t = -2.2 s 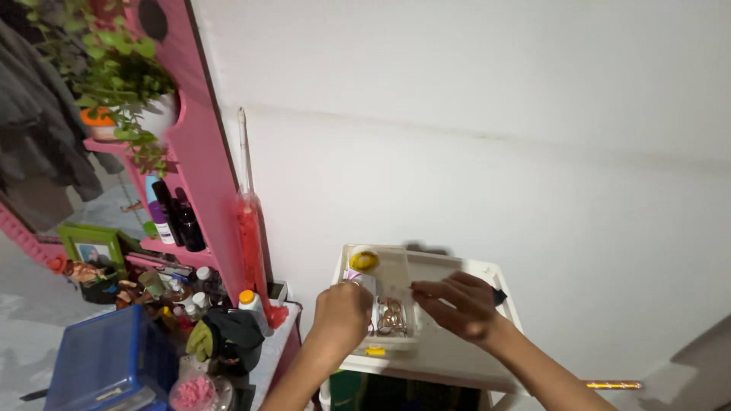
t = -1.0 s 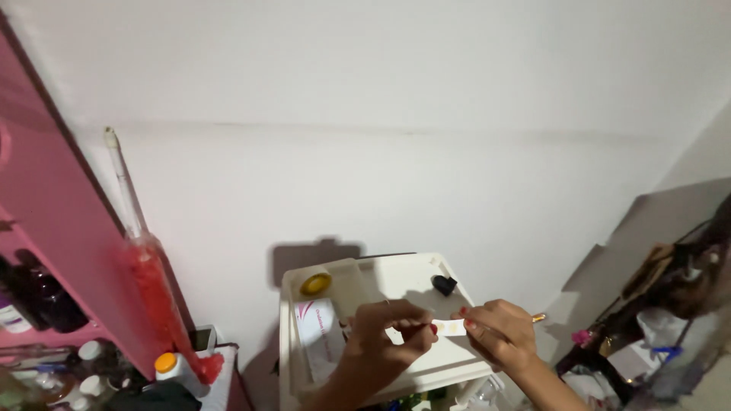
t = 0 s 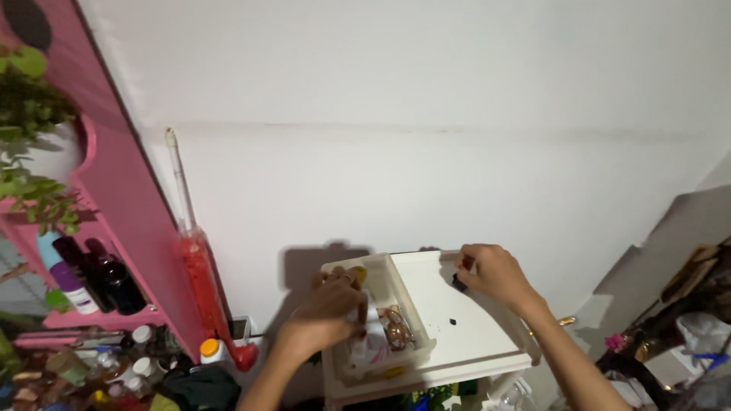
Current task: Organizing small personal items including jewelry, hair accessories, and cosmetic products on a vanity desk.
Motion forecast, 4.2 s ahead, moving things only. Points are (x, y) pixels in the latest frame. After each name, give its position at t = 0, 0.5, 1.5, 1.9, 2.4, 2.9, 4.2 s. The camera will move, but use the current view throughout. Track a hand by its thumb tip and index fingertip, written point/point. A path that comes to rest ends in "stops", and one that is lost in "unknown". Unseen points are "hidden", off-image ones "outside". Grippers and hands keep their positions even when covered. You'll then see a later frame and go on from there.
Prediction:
clear plastic drawer with yellow handle: (375, 320) (375, 320) (382, 316) (367, 310) (274, 399) outside outside
small black hair accessory: (459, 281) (450, 278) (385, 293) stops
left hand: (361, 339)/(355, 331) (371, 319)/(373, 313) (366, 286)/(334, 263) (339, 292)/(309, 261) (227, 393)/(204, 352) outside outside
right hand: (463, 274)/(463, 269) (452, 294)/(447, 279) (415, 301)/(420, 270) (409, 327)/(406, 267) (340, 402)/(318, 325) outside/(248, 409) outside

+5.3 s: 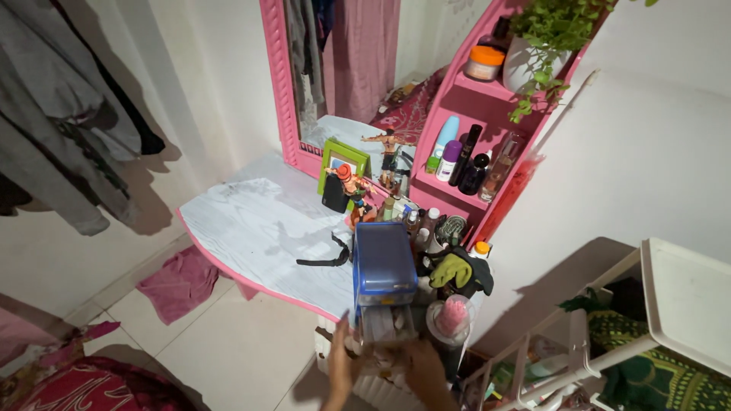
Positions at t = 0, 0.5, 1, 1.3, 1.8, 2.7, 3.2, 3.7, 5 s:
clear plastic drawer with yellow handle: (386, 328) (383, 301) (383, 301) (383, 301) (383, 301) (383, 301) (383, 301) (383, 301) hidden
clear plastic drawer with bangles: (379, 365) (380, 352) (377, 350) (378, 355) (378, 362) (439, 334) (670, 299) (729, 288) outside
orange comb: hidden hidden hidden hidden (603, 263) (603, 263) (603, 263) (603, 263) outside
left hand: (371, 345)/(346, 313) (363, 315)/(338, 288) (364, 332)/(348, 311) (356, 330)/(358, 317) (361, 373)/(354, 331) (417, 324)/(406, 295) (626, 285)/(629, 247) (681, 277)/(674, 241) (679, 244)/(683, 241)
right hand: (408, 358)/(401, 347) (395, 343)/(395, 317) (386, 381)/(393, 347) (385, 360)/(399, 331) unknown

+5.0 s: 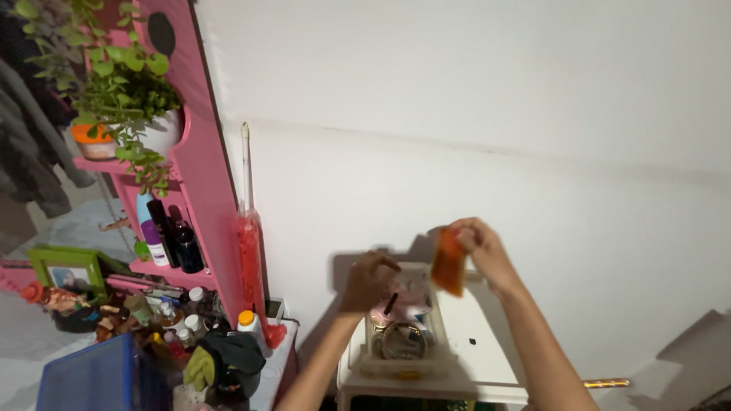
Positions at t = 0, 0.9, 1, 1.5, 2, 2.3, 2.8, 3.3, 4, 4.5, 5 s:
orange comb: (449, 263) (473, 310) stops
pink ribbon bow: (409, 296) (415, 253) (414, 252) (441, 236) (458, 270) (450, 278) stops
pink ribbon bow: (382, 315) (382, 315) (382, 315) (382, 315) (382, 315) (382, 315) (379, 300) (428, 255) (457, 249) (480, 281) (472, 280)
left hand: (389, 271)/(393, 266) (403, 249)/(409, 241) (398, 253)/(407, 233) (410, 257)/(415, 244) (404, 248)/(404, 232) (387, 233)/(396, 229) (361, 230)/(381, 220) (413, 257)/(419, 256) (410, 258)/(417, 249) (409, 253)/(416, 246) (376, 233)/(407, 238)
right hand: (454, 241)/(447, 239) (435, 247)/(417, 252) (434, 252)/(424, 252) (460, 239)/(456, 233) (478, 263)/(474, 261) (465, 273)/(473, 261) (389, 297)/(394, 290) (446, 249)/(438, 249) (485, 249)/(477, 247) (495, 276)/(498, 275) (482, 251)/(479, 244)

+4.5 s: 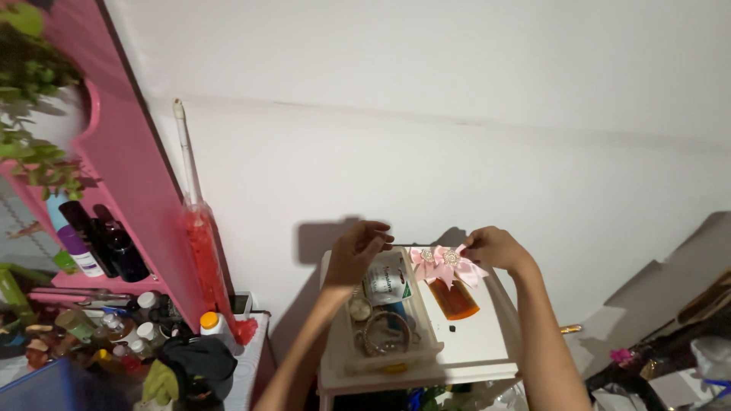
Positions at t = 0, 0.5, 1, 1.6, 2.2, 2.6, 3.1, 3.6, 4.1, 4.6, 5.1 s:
gold wristwatch: (360, 309) (360, 309) (357, 308) (407, 254) (421, 258) (419, 259) (420, 263) (470, 246) (436, 293) stops
white Himalaya sachet: (387, 281) (387, 281) (387, 281) (387, 281) (387, 281) (387, 281) (387, 281) (387, 281) (392, 298) (410, 254) (445, 240)
left hand: (380, 239)/(387, 230) (344, 221)/(377, 222) (315, 229)/(353, 203) (384, 244)/(397, 248) (400, 265)/(405, 253) (398, 261)/(405, 251) (400, 262)/(407, 246) (398, 263)/(402, 255) (402, 275)/(399, 272) (391, 249)/(393, 243) (401, 267)/(406, 264)
right hand: (466, 252)/(469, 251) (454, 229)/(450, 222) (361, 278)/(350, 265) (414, 259)/(414, 252) (464, 249)/(461, 247) (463, 261)/(465, 256) (422, 270)/(419, 264) (470, 248)/(467, 256) (433, 298)/(440, 290) (434, 251)/(429, 259) (463, 241)/(458, 248)

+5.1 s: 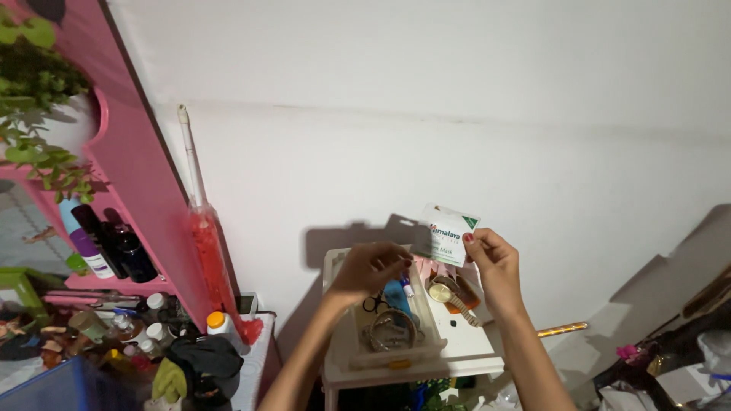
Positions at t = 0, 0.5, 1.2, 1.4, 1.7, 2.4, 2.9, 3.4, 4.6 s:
white Himalaya sachet: (448, 235) (447, 235) (470, 227) (472, 230) (481, 230) (485, 231) (479, 239) (460, 241) (463, 250)
left hand: (405, 264)/(410, 261) (445, 251)/(436, 228) (445, 237)/(447, 236) (446, 244)/(446, 239) (448, 255)/(453, 231) (448, 255)/(455, 231) (443, 244)/(450, 225) (444, 246)/(445, 219) (446, 249)/(451, 224)
right hand: (467, 237)/(461, 245) (471, 239)/(461, 235) (501, 237)/(478, 234) (491, 247)/(476, 240) (501, 246)/(484, 244) (505, 248)/(488, 242) (483, 256)/(487, 248) (494, 243)/(497, 233) (471, 249)/(472, 253)

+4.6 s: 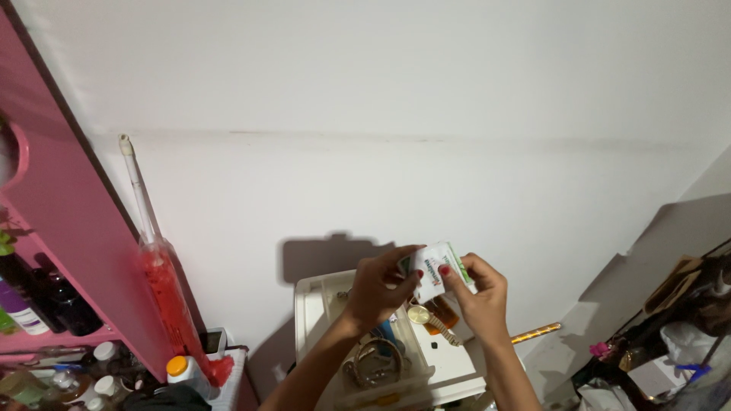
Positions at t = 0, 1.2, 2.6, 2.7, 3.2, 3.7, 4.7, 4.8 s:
silver chain-link watch: hidden hidden (430, 239) (432, 239) (444, 234) (439, 232) (439, 279) (440, 282)
left hand: (419, 273)/(423, 246) (348, 235)/(365, 232) (372, 238)/(377, 224) (370, 237)/(378, 223) (379, 240)/(392, 230) (372, 238)/(386, 232) (367, 238)/(371, 234) (365, 237)/(369, 233)
right hand: (444, 269)/(445, 274) (369, 286)/(368, 274) (454, 224)/(442, 219) (456, 223)/(444, 218) (471, 220)/(459, 214) (467, 221)/(458, 214) (442, 267)/(438, 262) (437, 265)/(438, 256)

